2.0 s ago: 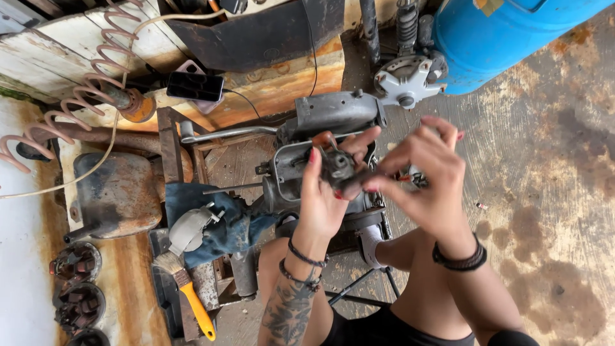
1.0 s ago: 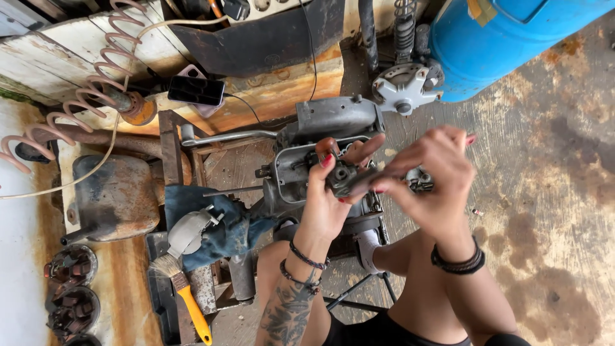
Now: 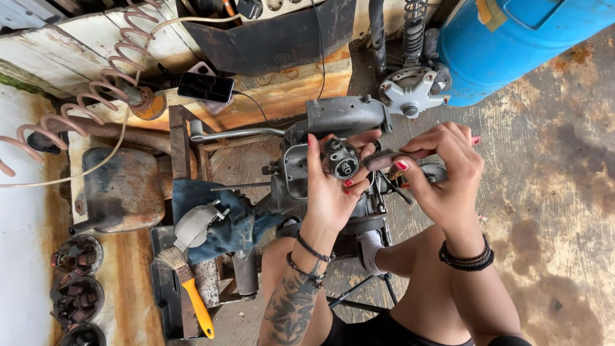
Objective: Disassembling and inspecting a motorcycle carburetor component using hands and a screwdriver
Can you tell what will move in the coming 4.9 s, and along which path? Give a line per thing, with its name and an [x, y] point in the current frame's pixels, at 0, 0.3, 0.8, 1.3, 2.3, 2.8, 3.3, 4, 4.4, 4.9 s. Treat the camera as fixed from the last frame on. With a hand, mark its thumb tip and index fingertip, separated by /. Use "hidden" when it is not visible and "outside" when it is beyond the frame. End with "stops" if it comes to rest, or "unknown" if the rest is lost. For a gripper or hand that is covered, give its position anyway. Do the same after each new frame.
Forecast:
metal carburetor part with orange float: [340, 161] [344, 160] [344, 158] [341, 159] [341, 172] [342, 182] [342, 180] [344, 156] [341, 163] [355, 162]
small wire brush with reddish handle: [396, 158] [392, 161] [387, 164] [389, 166] [402, 168] [406, 168] [406, 170] [403, 154] [399, 158] [388, 164]
left hand: [311, 135]/[364, 134] [326, 136]/[374, 137] [341, 143]/[383, 137] [344, 145]/[383, 139] [337, 175]/[360, 149] [349, 186]/[380, 156] [346, 183]/[374, 157] [341, 155]/[370, 138] [329, 156]/[341, 146] [359, 175]/[380, 158]
right hand: [392, 158]/[404, 151] [380, 171]/[401, 156] [375, 171]/[400, 158] [373, 173]/[399, 161] [396, 175]/[411, 167] [402, 177]/[411, 170] [396, 184]/[410, 173] [398, 163]/[407, 150] [392, 164]/[400, 157] [385, 175]/[392, 172]

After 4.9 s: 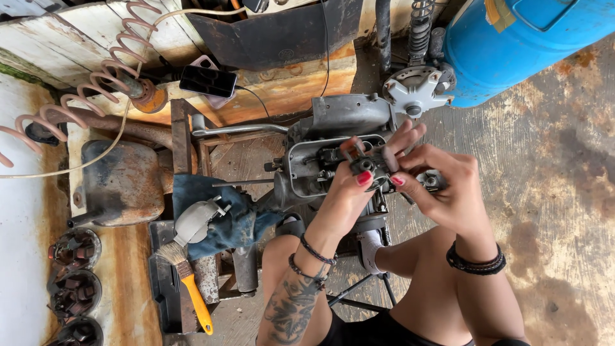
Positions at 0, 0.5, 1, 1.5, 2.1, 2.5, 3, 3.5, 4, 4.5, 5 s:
metal carburetor part with orange float: [364, 162] [357, 164] [359, 163] [362, 165] [355, 159] [337, 148] [331, 152] [337, 153] [327, 147] [341, 155] [348, 154]
small wire brush with reddish handle: [396, 165] [385, 167] [387, 164] [398, 172] [423, 156] [379, 174] [401, 167] [386, 166] [382, 169] [389, 171] [373, 175]
left hand: [369, 176]/[390, 159] [340, 157]/[373, 130] [350, 154]/[374, 140] [362, 156]/[402, 143] [352, 144]/[363, 148] [347, 142]/[380, 125] [329, 141]/[365, 123] [328, 142]/[371, 122] [347, 151]/[373, 121] [337, 149]/[381, 123] [335, 137]/[384, 133]
right hand: [392, 176]/[399, 173] [381, 180]/[390, 175] [385, 177]/[393, 176] [398, 181]/[404, 180] [415, 161]/[413, 152] [387, 180]/[396, 176] [407, 170]/[413, 168] [389, 175]/[398, 174] [390, 177]/[398, 176] [398, 178]/[398, 173] [382, 176]/[388, 171]

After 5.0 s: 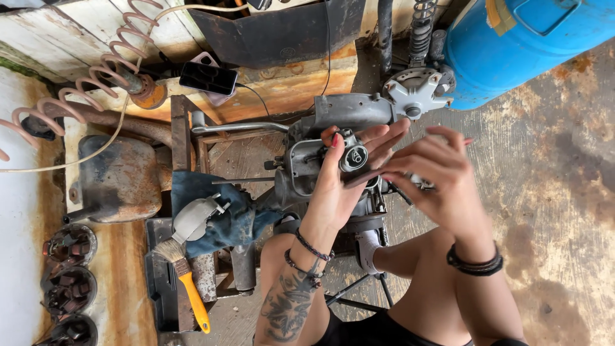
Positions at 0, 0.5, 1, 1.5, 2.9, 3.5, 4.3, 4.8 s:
metal carburetor part with orange float: [351, 153] [353, 154] [346, 149] [363, 148] [372, 154] [391, 158] [389, 161] [396, 163]
small wire brush with reddish handle: [375, 174] [395, 161] [401, 137] [400, 142] [410, 175] [428, 178] [437, 172] [446, 169]
left hand: [338, 135]/[387, 132] [341, 138]/[390, 136] [326, 135]/[371, 108] [363, 171]/[362, 104] [371, 173]/[375, 138] [387, 182]/[397, 154] [382, 183]/[399, 151] [386, 186]/[404, 148]
right hand: [384, 175]/[390, 170] [400, 164]/[407, 162] [404, 158]/[412, 141] [378, 156]/[377, 162] [423, 176]/[405, 171] [428, 187]/[436, 170] [438, 182]/[454, 162] [452, 176]/[458, 166]

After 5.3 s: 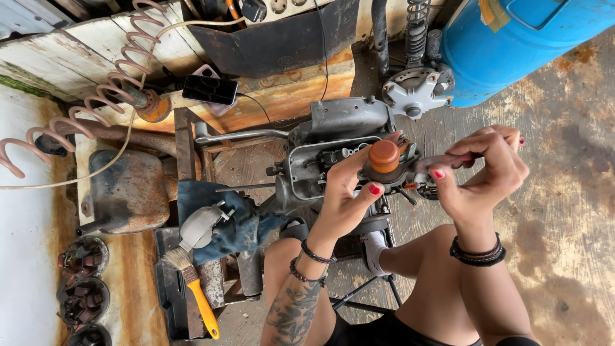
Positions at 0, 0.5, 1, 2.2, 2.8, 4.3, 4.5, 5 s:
metal carburetor part with orange float: [388, 162] [388, 161] [384, 161] [387, 161] [372, 163] [357, 165] [359, 172] [375, 180]
small wire brush with reddish handle: [442, 162] [433, 169] [433, 160] [426, 174] [429, 177] [422, 163] [407, 187] [421, 174]
left hand: [380, 188]/[399, 151] [380, 187]/[400, 150] [378, 186]/[395, 152] [380, 186]/[399, 149] [355, 185]/[383, 159] [361, 165]/[372, 155] [362, 177]/[366, 162] [386, 191]/[390, 184]
right hand: [435, 168]/[451, 161] [424, 181]/[448, 165] [422, 176]/[451, 158] [415, 185]/[448, 165] [425, 189]/[448, 166] [416, 176]/[445, 161] [409, 193]/[432, 173] [424, 177]/[438, 161]

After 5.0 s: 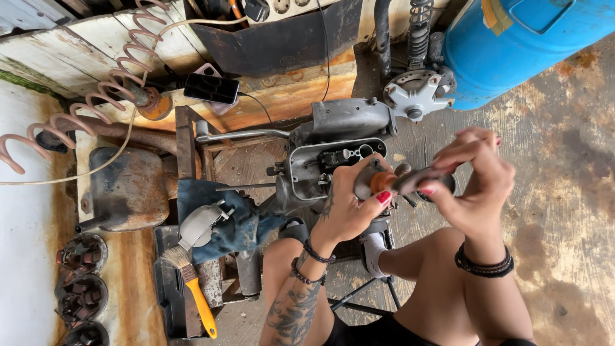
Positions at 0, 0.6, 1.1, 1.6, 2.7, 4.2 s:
metal carburetor part with orange float: [377, 182] [386, 191] [392, 177] [401, 170] [378, 160] [399, 159]
small wire brush with reddish handle: [423, 177] [427, 168] [440, 186] [460, 182] [415, 221] [430, 164]
left hand: [387, 193]/[392, 187] [415, 204]/[391, 184] [417, 196]/[392, 166] [405, 188]/[404, 159] [370, 169]/[381, 142] [393, 180]/[401, 162]
right hand: [425, 180]/[439, 164] [435, 174]/[436, 159] [395, 180]/[407, 161] [408, 177]/[413, 150] [378, 190]/[405, 160] [425, 157]/[390, 145]

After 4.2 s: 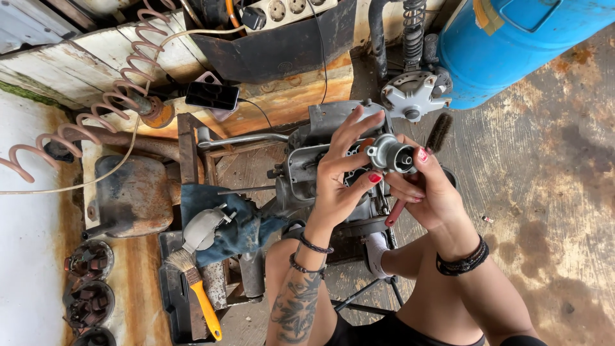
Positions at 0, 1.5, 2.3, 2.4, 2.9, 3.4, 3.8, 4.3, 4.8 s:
metal carburetor part with orange float: [392, 157] [382, 177] [386, 191] [383, 191] [386, 187] [386, 181] [381, 177] [381, 182] [382, 184]
small wire brush with reddish handle: [423, 161] [414, 175] [428, 176] [427, 179] [450, 175] [433, 152] [417, 156] [420, 162] [419, 164]
left hand: [386, 176]/[393, 159] [383, 187]/[380, 157] [389, 196]/[400, 170] [387, 198]/[399, 170] [396, 198]/[400, 168] [392, 189]/[393, 160] [377, 177]/[382, 155] [380, 178]/[387, 159] [381, 180]/[388, 161]
right hand: [417, 154]/[384, 144] [420, 178]/[424, 158] [429, 183]/[443, 170] [424, 188]/[444, 173] [454, 174]/[453, 167] [426, 152]/[438, 151] [414, 157]/[423, 151] [415, 167]/[428, 158] [424, 172]/[438, 159]

